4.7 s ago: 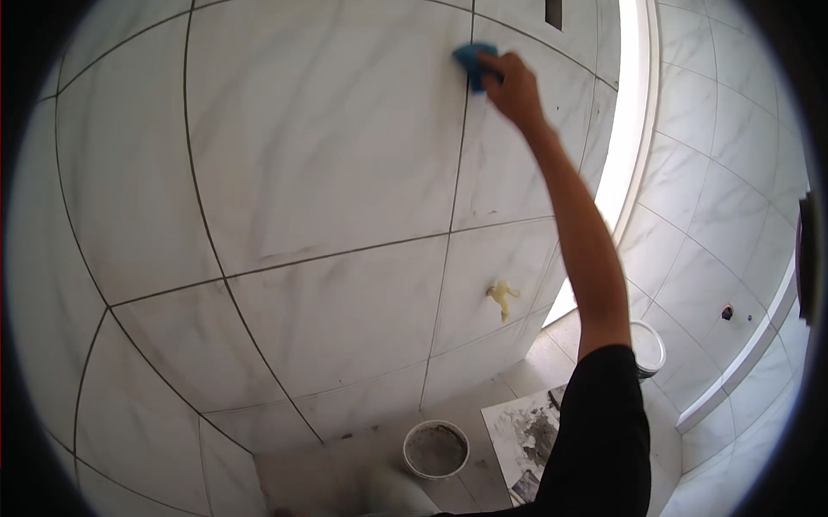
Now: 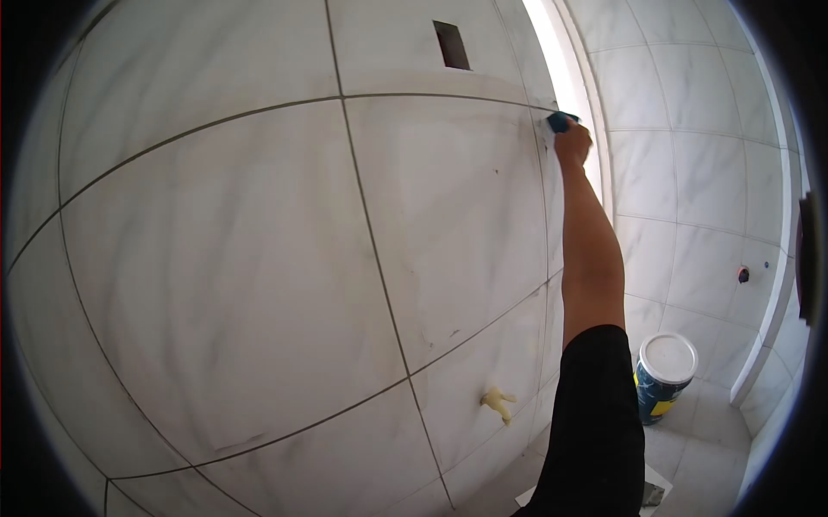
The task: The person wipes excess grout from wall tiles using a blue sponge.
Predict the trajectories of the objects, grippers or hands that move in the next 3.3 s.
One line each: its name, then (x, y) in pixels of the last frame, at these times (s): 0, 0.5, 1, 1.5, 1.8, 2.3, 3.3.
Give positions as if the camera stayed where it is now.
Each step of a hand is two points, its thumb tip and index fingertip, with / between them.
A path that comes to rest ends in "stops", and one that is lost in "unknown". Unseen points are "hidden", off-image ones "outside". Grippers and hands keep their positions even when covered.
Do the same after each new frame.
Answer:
blue sponge: hidden hidden hidden (565, 292) (506, 313) (575, 277) (527, 332)

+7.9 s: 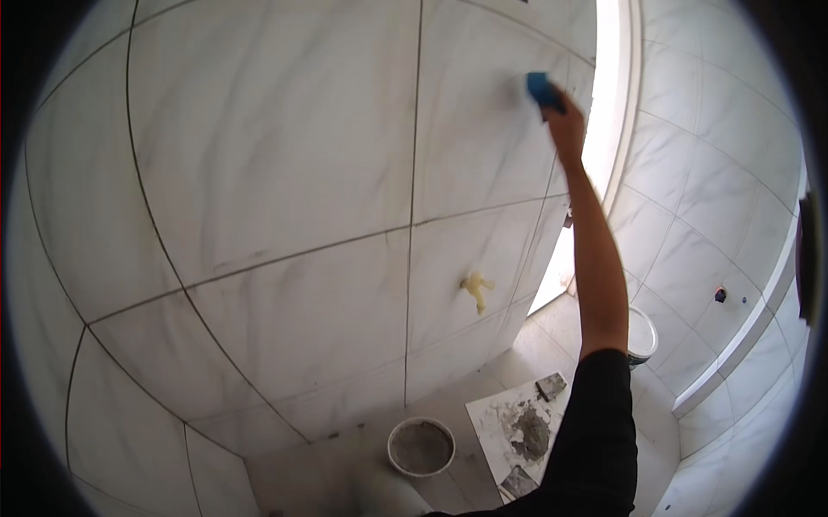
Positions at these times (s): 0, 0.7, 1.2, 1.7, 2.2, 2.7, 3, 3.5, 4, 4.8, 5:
blue sponge: hidden (364, 266) (294, 281) (371, 230) (177, 294) (177, 294) (419, 228) (126, 284) (118, 241) (178, 301) (252, 398)

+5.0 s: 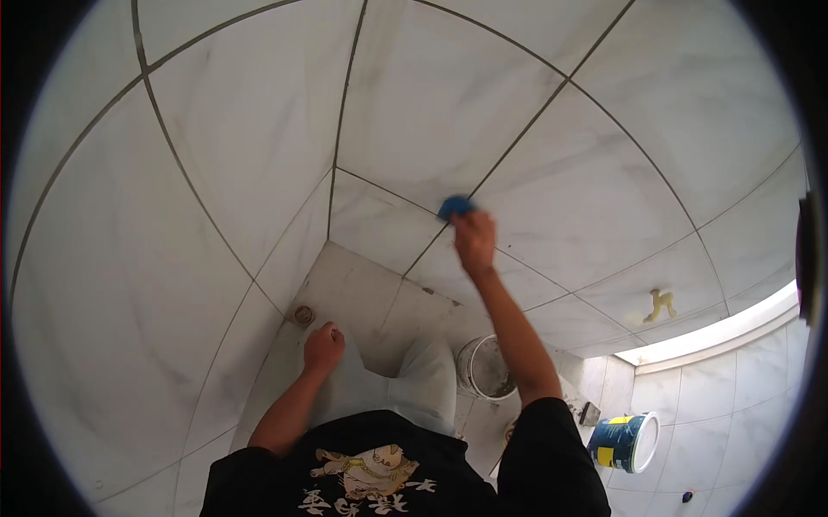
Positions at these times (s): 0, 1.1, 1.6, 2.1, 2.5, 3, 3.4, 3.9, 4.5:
blue sponge: (455, 208) (460, 259) (702, 248) (712, 252) (563, 305) (619, 279) (697, 271) (602, 297) (582, 296)
right hand: (462, 226)/(455, 218) (475, 270)/(476, 257) (693, 258)/(704, 254) (703, 258)/(721, 255) (562, 310)/(567, 304) (611, 289)/(618, 285) (687, 275)/(707, 273) (605, 302)/(609, 294) (576, 304)/(582, 296)

